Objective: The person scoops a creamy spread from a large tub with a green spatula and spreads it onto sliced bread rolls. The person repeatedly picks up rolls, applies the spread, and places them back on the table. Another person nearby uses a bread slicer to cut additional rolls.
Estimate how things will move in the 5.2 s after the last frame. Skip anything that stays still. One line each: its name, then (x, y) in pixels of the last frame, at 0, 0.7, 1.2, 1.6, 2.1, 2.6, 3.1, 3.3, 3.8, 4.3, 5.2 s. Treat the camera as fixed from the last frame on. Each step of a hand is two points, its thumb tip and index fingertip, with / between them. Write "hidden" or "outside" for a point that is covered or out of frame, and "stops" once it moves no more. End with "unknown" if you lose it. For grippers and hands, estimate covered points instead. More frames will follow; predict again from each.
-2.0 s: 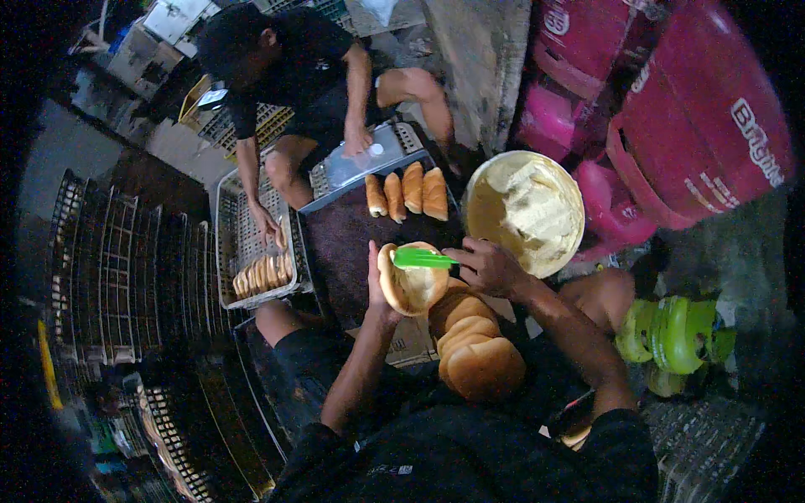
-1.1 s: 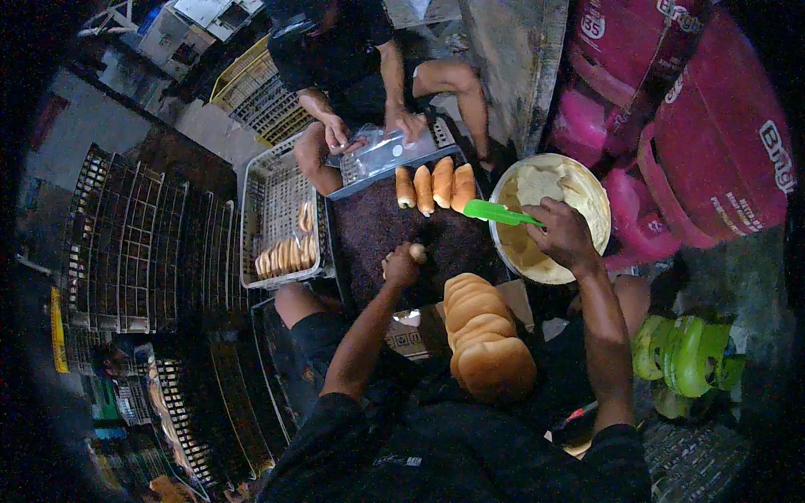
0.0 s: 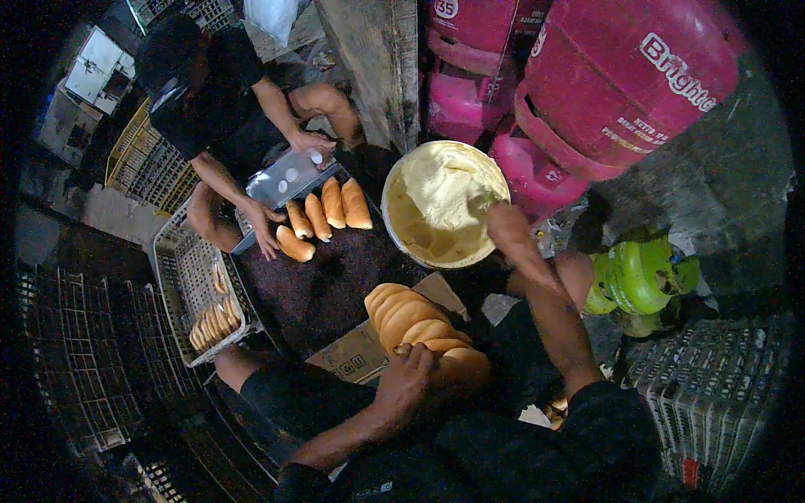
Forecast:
green spatula: (476, 201) (451, 247) (369, 270) (388, 272) (407, 228) (424, 217) (451, 229) (441, 244) (435, 229) (398, 251) (403, 230)
golden bread roll: (455, 371) (422, 331) (364, 296) (331, 283) (338, 282) (295, 235) (221, 207) (221, 207) (221, 207) (221, 207) hidden
golden bread roll: hidden hidden (440, 364) (440, 364) (440, 364) (440, 364) (455, 361) (454, 374) (333, 284) (346, 281) (303, 267)
left hand: (443, 378)/(430, 350) (428, 356)/(403, 305) (308, 276)/(350, 262) (313, 269)/(328, 264) (342, 285)/(326, 275) (308, 249)/(301, 251) (462, 378)/(454, 347) (474, 390)/(484, 361) (299, 279)/(347, 250) (328, 261)/(359, 259) (321, 265)/(309, 256)
right hand: (497, 221)/(498, 219) (476, 249)/(468, 245) (403, 272)/(394, 261) (420, 260)/(400, 249) (441, 230)/(433, 213) (452, 220)/(448, 201) (468, 227)/(465, 222) (455, 234)/(452, 229) (463, 233)/(458, 233) (418, 255)/(423, 250) (436, 234)/(421, 219)

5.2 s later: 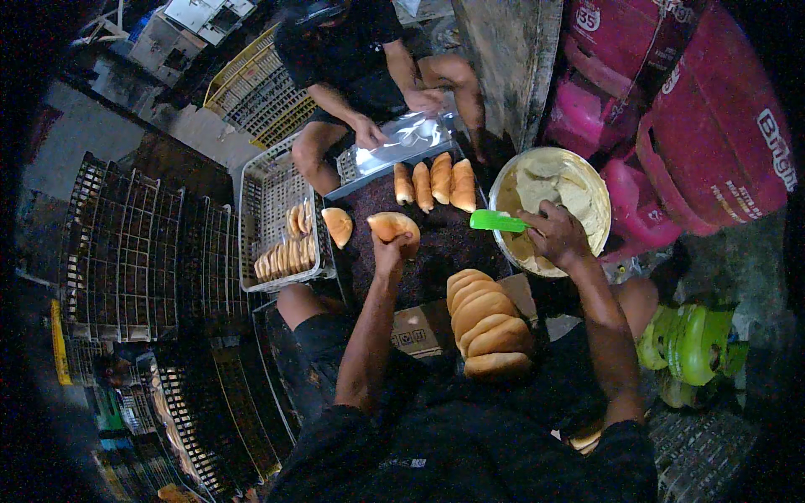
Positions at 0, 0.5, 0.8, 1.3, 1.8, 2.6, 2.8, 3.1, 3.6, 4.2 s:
green spatula: (498, 221) (508, 220) (522, 216) (575, 239) (562, 263) (456, 250) (452, 266) (472, 256) (507, 218) (550, 231)
golden bread roll: (394, 231) (403, 248) (410, 200) (410, 200) (410, 200) (410, 200) (410, 200) (410, 200) (410, 200) hidden
golden bread roll: (497, 365) (497, 365) (497, 365) (501, 376) (502, 335) (447, 276) (425, 274) (412, 257) (414, 256) (412, 205)
left hand: (406, 234)/(396, 223) (405, 253)/(403, 241) (426, 236)/(421, 226) (483, 377)/(487, 356) (506, 378)/(494, 302) (401, 239)/(456, 241) (406, 234)/(436, 246) (401, 236)/(418, 239) (429, 264)/(425, 251) (471, 276)/(461, 268)
right hand: (528, 234)/(518, 216) (537, 229)/(533, 211) (547, 229)/(546, 212) (594, 239)/(593, 232) (577, 265)/(579, 262) (491, 263)/(485, 251) (484, 269)/(471, 253) (512, 256)/(498, 242) (540, 230)/(536, 214) (569, 245)/(571, 242)

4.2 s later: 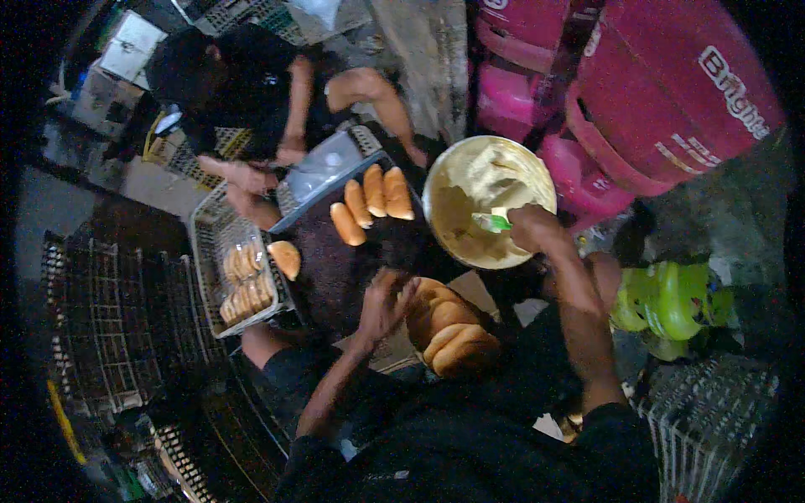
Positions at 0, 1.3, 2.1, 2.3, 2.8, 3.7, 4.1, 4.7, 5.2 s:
green spatula: (494, 221) (420, 239) (442, 217) (434, 221) (443, 206) (428, 204) (446, 190) (485, 202) (453, 238)
golden bread roll: (465, 355) (382, 291) (342, 257) (357, 266) (336, 221) (324, 226) (324, 226) (324, 226) hidden
golden bread roll: hidden (453, 357) (453, 357) (453, 357) (453, 357) (408, 285) (407, 272) (367, 299) (376, 290)
left hand: (419, 284)/(409, 276) (361, 272)/(391, 267) (345, 254)/(350, 245) (358, 266)/(353, 255) (349, 230)/(340, 227) (399, 271)/(367, 256) (422, 283)/(408, 261) (333, 275)/(368, 269) (337, 262)/(376, 256)
right hand: (517, 231)/(519, 227) (454, 251)/(452, 245) (481, 225)/(468, 210) (471, 225)/(463, 210) (477, 215)/(474, 201) (427, 269)/(446, 254) (444, 236)/(462, 231) (489, 226)/(494, 224) (477, 247)/(482, 245)

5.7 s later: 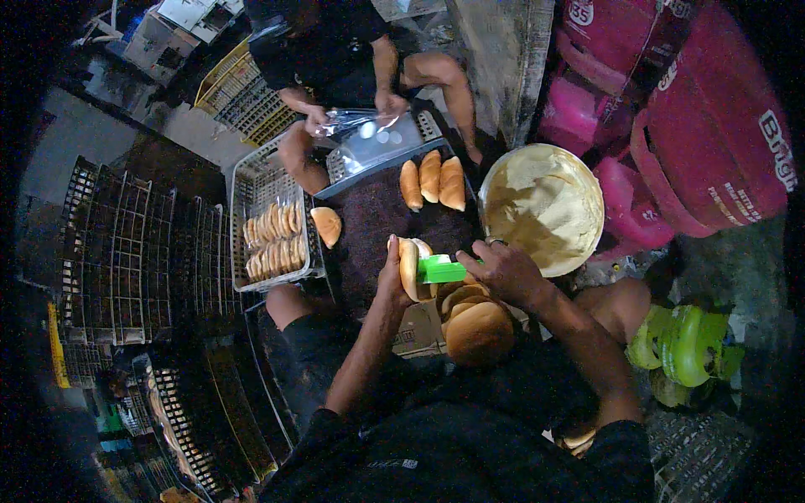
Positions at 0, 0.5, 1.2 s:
green spatula: (441, 269) (456, 259) (501, 217)
golden bread roll: (414, 268) (390, 246) (405, 244)
left hand: (391, 235)/(421, 242) (399, 239)/(409, 235) (413, 241)/(408, 232)
right hand: (473, 271)/(463, 253) (494, 263)/(483, 246) (531, 231)/(527, 213)

